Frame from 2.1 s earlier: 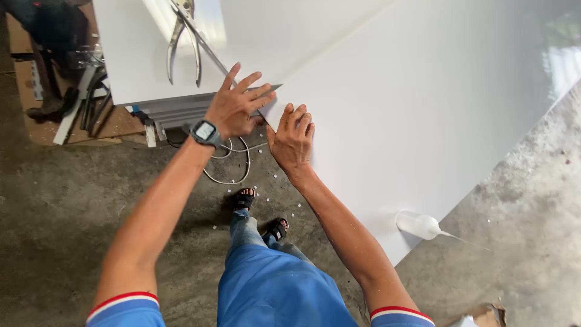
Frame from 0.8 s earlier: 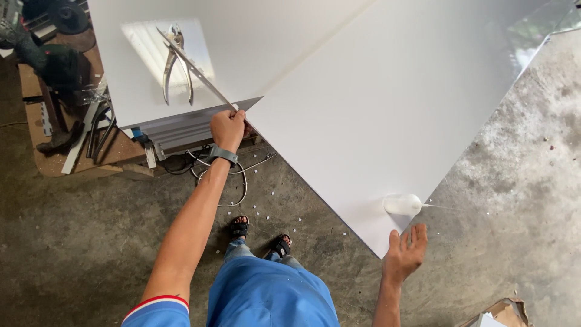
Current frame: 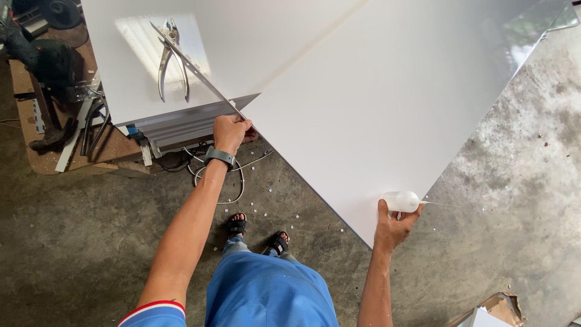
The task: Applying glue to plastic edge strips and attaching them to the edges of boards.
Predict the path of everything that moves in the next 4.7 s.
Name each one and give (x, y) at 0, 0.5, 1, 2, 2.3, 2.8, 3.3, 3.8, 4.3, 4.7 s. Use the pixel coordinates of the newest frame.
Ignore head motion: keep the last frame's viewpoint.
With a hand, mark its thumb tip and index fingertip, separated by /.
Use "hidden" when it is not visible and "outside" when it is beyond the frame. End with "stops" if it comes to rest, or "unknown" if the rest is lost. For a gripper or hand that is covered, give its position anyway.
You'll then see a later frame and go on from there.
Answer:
white notched plastic edge strip: (204, 79) (204, 81) (205, 80) (206, 81) (203, 85) (199, 100) (182, 132) (126, 225) (10, 270) outside
left hand: (250, 121)/(252, 122) (249, 123)/(251, 124) (250, 121)/(252, 123) (250, 124)/(251, 126) (244, 119)/(252, 120) (244, 118)/(243, 124) (239, 142)/(238, 145) (202, 198)/(208, 206) (21, 247)/(28, 246) outside/(2, 184)
right hand: (378, 202)/(420, 200) (380, 199)/(414, 198) (381, 200)/(409, 197) (385, 198)/(411, 197) (385, 199)/(413, 198) (388, 198)/(412, 196) (387, 202)/(426, 201) (258, 232)/(252, 210) (115, 205)/(111, 211) (127, 133)/(140, 115)

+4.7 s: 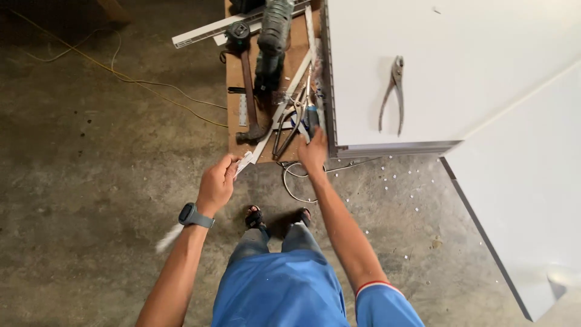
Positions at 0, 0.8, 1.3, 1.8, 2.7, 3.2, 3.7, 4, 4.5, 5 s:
white notched plastic edge strip: (205, 202) (205, 189) (193, 173) (195, 168) stops
blue and black utility knife: (312, 120) (303, 147) (258, 179) (255, 177) stops
right hand: (301, 135)/(317, 124) (293, 152)/(309, 137) (254, 180)/(261, 171) (252, 178)/(256, 174) (251, 179)/(254, 176) (252, 180)/(254, 180) (252, 179)/(255, 184) stops

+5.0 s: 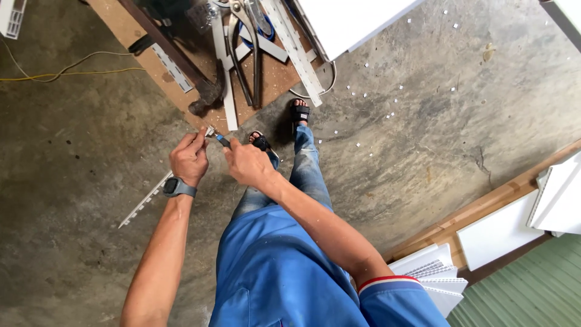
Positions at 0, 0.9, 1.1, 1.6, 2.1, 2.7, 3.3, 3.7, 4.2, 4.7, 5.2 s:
white notched plastic edge strip: (166, 178) (174, 179) (176, 178) (178, 183) (176, 181) (181, 182) (185, 176) (163, 189) (136, 206) (112, 198) (74, 201)
blue and black utility knife: (225, 144) (233, 150) (232, 148) (231, 149) (232, 149) (231, 146) (254, 138) (247, 158) (257, 183) (261, 194) (249, 195)
left hand: (204, 143)/(205, 129) (210, 141)/(210, 129) (211, 142)/(210, 129) (210, 142)/(208, 130) (210, 143)/(209, 130) (209, 143)/(206, 132) (193, 149)/(199, 137) (185, 156)/(197, 158) (180, 173)/(186, 180) (173, 179)/(175, 182) (158, 179)/(161, 184)
right hand: (226, 151)/(235, 150) (233, 155)/(242, 151) (233, 156)/(243, 151) (234, 156)/(242, 149) (231, 156)/(241, 150) (232, 157)/(240, 150) (244, 152)/(246, 134) (230, 181)/(222, 163) (217, 181)/(209, 178) (213, 188)/(204, 184) (198, 187)/(192, 194)

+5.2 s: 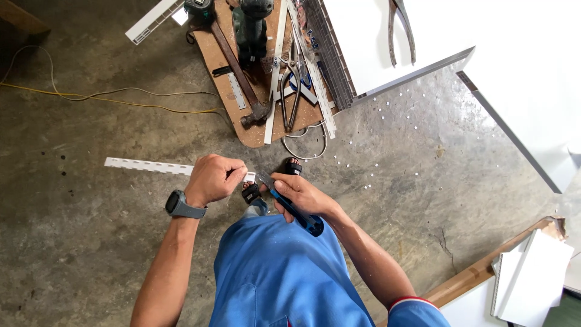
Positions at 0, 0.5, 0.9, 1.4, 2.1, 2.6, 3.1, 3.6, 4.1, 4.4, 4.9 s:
white notched plastic edge strip: (181, 170) (176, 163) (165, 179) (181, 235) (392, 179) (390, 88) (393, 63) (400, 59) stops
blue and black utility knife: (292, 209) (293, 209) (302, 189) (293, 113) (273, 94) stops
left hand: (245, 168)/(242, 175) (245, 169)/(239, 176) (220, 165)/(216, 177) (182, 212)/(183, 236) (462, 157)/(449, 136) (432, 103)/(435, 101) (427, 96)/(424, 94) (425, 95)/(421, 91) (419, 93)/(421, 90) (426, 93)/(427, 90) (427, 94)/(427, 89)
right hand: (276, 179)/(263, 188) (273, 180)/(263, 192) (288, 159)/(276, 169) (271, 116)/(284, 95) (367, 181)/(369, 170) (424, 122)/(416, 114) (429, 103)/(427, 100) (429, 104)/(426, 103) (430, 103)/(427, 102) (432, 103)/(430, 102) (435, 101)/(432, 100)

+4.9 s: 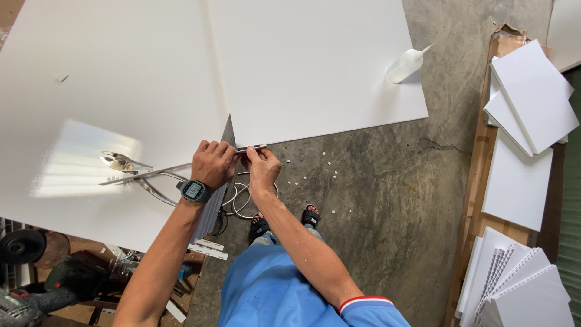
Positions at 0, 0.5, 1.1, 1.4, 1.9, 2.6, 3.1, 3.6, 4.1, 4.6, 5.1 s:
white notched plastic edge strip: (183, 166) (183, 162) (180, 161) (175, 160) (173, 161) (170, 143) (169, 145) (172, 151) (183, 151) (181, 143) (187, 140)
left hand: (236, 154)/(230, 154) (245, 154)/(238, 131) (245, 152)/(239, 125) (258, 148)/(235, 125) (254, 144)/(237, 128) (243, 133)/(236, 113) (243, 136)/(235, 116) (253, 157)/(239, 145) (228, 135)/(239, 139) (227, 133)/(236, 135) (245, 130)/(251, 135)
right hand: (251, 148)/(249, 146) (255, 149)/(252, 148) (255, 146)/(250, 147) (267, 161)/(268, 154) (294, 138)/(289, 115) (295, 125)/(286, 102) (290, 125)/(285, 104) (295, 143)/(293, 118) (320, 141)/(307, 118) (316, 142)/(295, 119) (361, 123)/(351, 113)

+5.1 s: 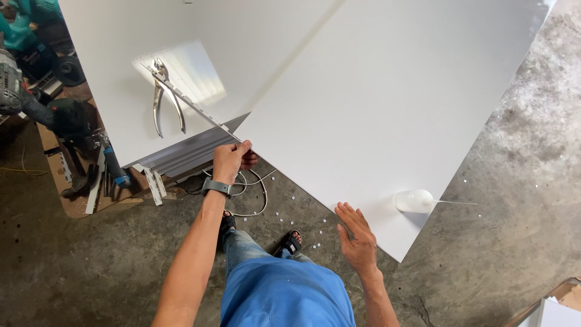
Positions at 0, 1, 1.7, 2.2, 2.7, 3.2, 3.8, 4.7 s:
white notched plastic edge strip: (200, 111) (205, 107) (203, 113) (203, 111) (201, 112) (199, 112) (197, 115) (189, 117)
left hand: (249, 141)/(252, 149) (249, 139)/(251, 148) (247, 141)/(249, 151) (246, 142)/(249, 150) (246, 141)/(250, 148) (247, 141)/(251, 148) (242, 142)/(249, 150) (232, 139)/(235, 141)
right hand: (337, 225)/(336, 208) (338, 226)/(336, 210) (278, 165)/(260, 133) (278, 161)/(258, 130) (277, 161)/(258, 130) (274, 161)/(256, 130) (248, 155)/(256, 127) (243, 157)/(250, 130)

